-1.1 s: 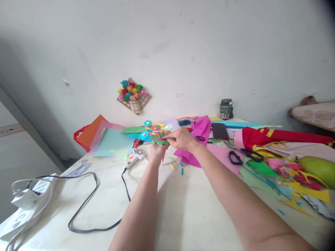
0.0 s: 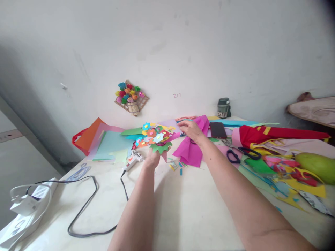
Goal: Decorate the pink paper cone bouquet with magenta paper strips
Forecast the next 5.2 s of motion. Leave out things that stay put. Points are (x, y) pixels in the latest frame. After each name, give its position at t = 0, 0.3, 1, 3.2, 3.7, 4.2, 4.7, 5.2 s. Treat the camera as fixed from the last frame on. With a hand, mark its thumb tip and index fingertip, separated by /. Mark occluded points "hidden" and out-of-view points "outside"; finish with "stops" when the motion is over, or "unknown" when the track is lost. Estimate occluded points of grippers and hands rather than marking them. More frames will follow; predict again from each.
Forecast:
right hand: (180, 128)/(176, 126) (177, 133)/(176, 136) (178, 129)/(181, 140) (164, 137)/(166, 137) (164, 136)/(169, 138) (165, 134)/(168, 136) (165, 135)/(168, 136) (164, 137)/(165, 135)

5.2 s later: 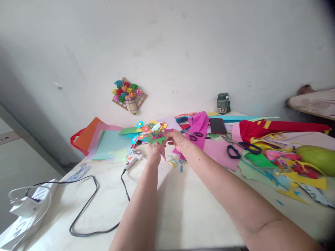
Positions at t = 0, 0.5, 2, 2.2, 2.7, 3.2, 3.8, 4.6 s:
left hand: (167, 140)/(162, 138) (163, 144)/(162, 141) (163, 151)/(164, 150) stops
right hand: (163, 135)/(164, 133) (170, 130)/(168, 135) (169, 137)/(171, 136) (169, 137)/(172, 136) (172, 139)/(172, 134) (171, 135)/(173, 138) (171, 137)/(174, 136) (172, 135)/(170, 135)

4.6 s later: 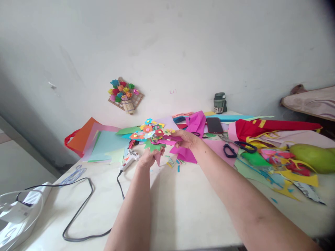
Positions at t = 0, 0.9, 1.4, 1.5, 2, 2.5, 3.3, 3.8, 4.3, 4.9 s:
pink paper cone flower bouquet: (153, 138) (146, 138) (149, 138) (150, 138) (151, 140) (151, 140) (150, 140) (150, 138) stops
left hand: (160, 151)/(161, 149) (159, 142)/(155, 140) unknown
right hand: (169, 135)/(167, 135) (174, 133)/(174, 137) (173, 124)/(171, 121) (174, 127)/(171, 123) (177, 127)/(174, 125) (173, 132)/(169, 129) (168, 137)/(168, 136) (170, 139)/(168, 138) (167, 137)/(169, 138) (169, 136)/(171, 137)

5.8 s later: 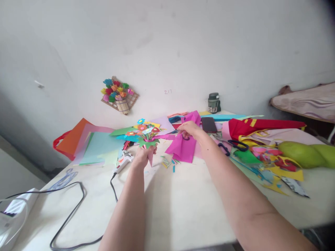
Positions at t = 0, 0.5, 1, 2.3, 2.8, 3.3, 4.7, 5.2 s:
pink paper cone flower bouquet: (147, 137) (149, 136) (146, 135) (138, 137) (141, 137) (143, 136) stops
small dark-handled scissors: (184, 136) (184, 136) (183, 136) (173, 143) (164, 141) (157, 142) (160, 141) (160, 141)
left hand: (155, 147)/(155, 145) (156, 146)/(154, 148) (154, 144)/(153, 146) (146, 141)/(145, 142) (150, 139)/(149, 141) (155, 139)/(152, 140) (158, 139)/(156, 143) (159, 139)/(157, 143)
right hand: (178, 130)/(178, 131) (187, 135)/(188, 134) (182, 137)/(185, 134) (172, 147)/(170, 144) (161, 140)/(163, 144) (155, 137)/(154, 144) (156, 136)/(156, 141) (155, 137)/(157, 140)

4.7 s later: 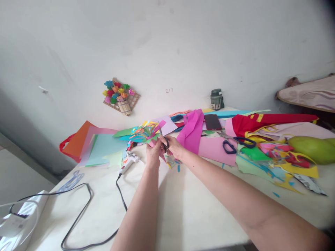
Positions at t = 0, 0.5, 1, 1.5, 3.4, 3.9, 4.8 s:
small dark-handled scissors: (163, 141) (164, 140) (165, 140) (166, 138) (178, 126) (178, 121) (175, 126)
right hand: (159, 136)/(159, 141) (158, 136)/(160, 140) (160, 134)/(160, 139) (162, 133)/(162, 138) (173, 125)/(175, 128) (171, 122)/(174, 122) (169, 132)/(173, 127)

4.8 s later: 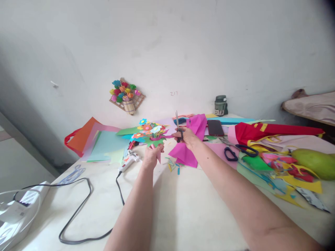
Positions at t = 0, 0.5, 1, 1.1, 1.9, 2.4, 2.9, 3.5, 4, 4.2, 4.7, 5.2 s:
small dark-handled scissors: (178, 128) (177, 130) (176, 129) (178, 129) (179, 128) (180, 130) (186, 131) (190, 141) (204, 142) (204, 142) (204, 142) hidden
left hand: (163, 145)/(162, 146) (163, 147)/(163, 145) (165, 149)/(162, 144) (166, 150)/(163, 145) (165, 149)/(166, 145) (162, 148)/(160, 146) (161, 148)/(157, 148) (163, 146)/(160, 151) (167, 149)/(163, 150) (167, 149)/(161, 152) stops
right hand: (171, 134)/(176, 129) (170, 135)/(174, 131) (169, 136)/(174, 132) (171, 135)/(175, 131) (172, 135)/(174, 132) (174, 134)/(177, 133) (186, 137)/(186, 137) (193, 142)/(194, 140) (183, 128)/(179, 132) (179, 125)/(176, 125) (173, 131)/(163, 126) (170, 134)/(162, 130)

